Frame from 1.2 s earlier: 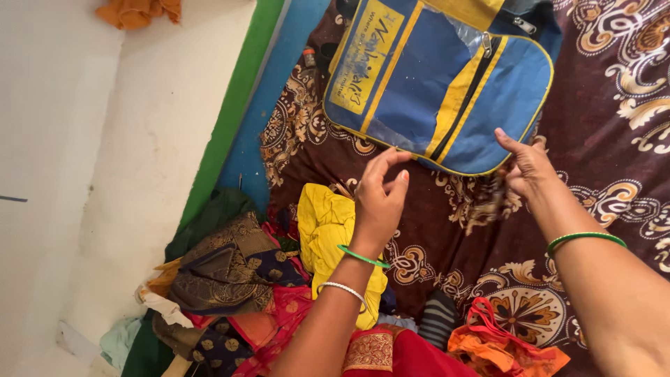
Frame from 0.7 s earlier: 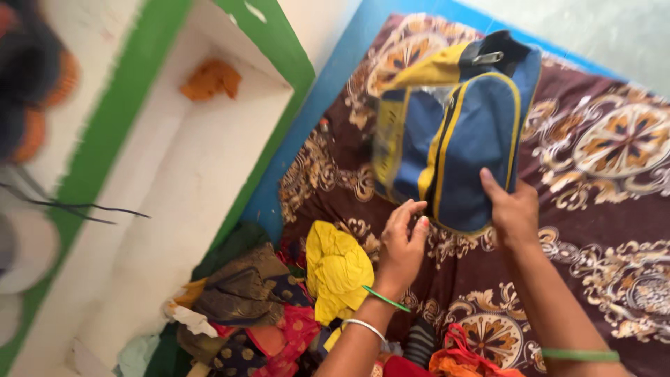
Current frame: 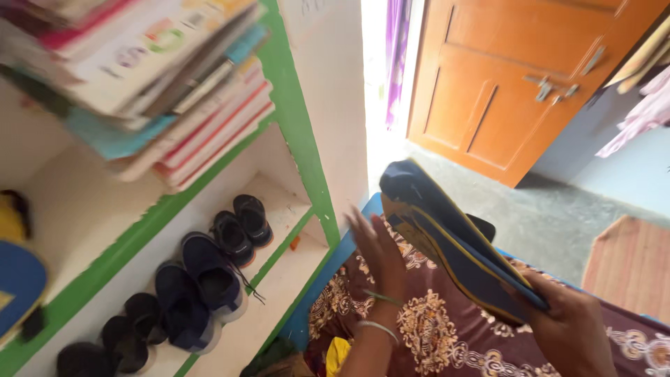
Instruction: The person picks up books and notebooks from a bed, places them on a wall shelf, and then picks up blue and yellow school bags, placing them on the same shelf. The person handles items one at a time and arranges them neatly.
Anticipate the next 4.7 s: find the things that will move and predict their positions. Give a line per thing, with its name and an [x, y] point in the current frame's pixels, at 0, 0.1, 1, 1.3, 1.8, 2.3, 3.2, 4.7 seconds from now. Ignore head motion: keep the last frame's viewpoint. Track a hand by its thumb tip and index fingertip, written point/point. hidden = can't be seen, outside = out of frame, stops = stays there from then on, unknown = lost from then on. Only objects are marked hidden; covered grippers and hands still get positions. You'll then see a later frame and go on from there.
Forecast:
blue and yellow school bag: [455, 241] [451, 238] [304, 243] [229, 205] [65, 297] outside outside outside
left hand: [377, 216]/[352, 204] [373, 210]/[356, 192] [98, 226]/[85, 191] outside/[45, 216] outside outside outside outside
right hand: [513, 290]/[515, 268] [528, 288]/[533, 269] [556, 161]/outside [339, 275]/[342, 231] outside/[140, 323] [60, 275]/[95, 230] [26, 143]/[47, 110] [5, 163]/[33, 132]

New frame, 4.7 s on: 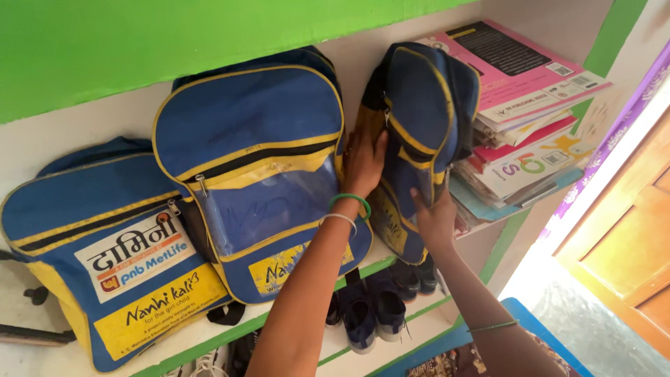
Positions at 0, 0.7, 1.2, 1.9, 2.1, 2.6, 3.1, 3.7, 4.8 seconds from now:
blue and yellow school bag: [417, 147] [416, 137] [422, 144] [420, 153] [413, 156] [410, 155] [410, 166] [414, 198] [414, 198]
left hand: [383, 136]/[368, 123] [431, 242]/[393, 210] [421, 268]/[392, 227] [322, 286]/[309, 241] [322, 283]/[305, 236] [310, 264]/[297, 214] [310, 265]/[300, 219] [334, 376]/[331, 340] outside
right hand: [412, 190]/[427, 177] [418, 189]/[427, 175] [431, 224]/[444, 225] [439, 188]/[445, 189] [430, 212]/[440, 231] [431, 229]/[417, 190] [427, 256]/[419, 223] [514, 326]/[506, 305] [417, 345]/[406, 330]

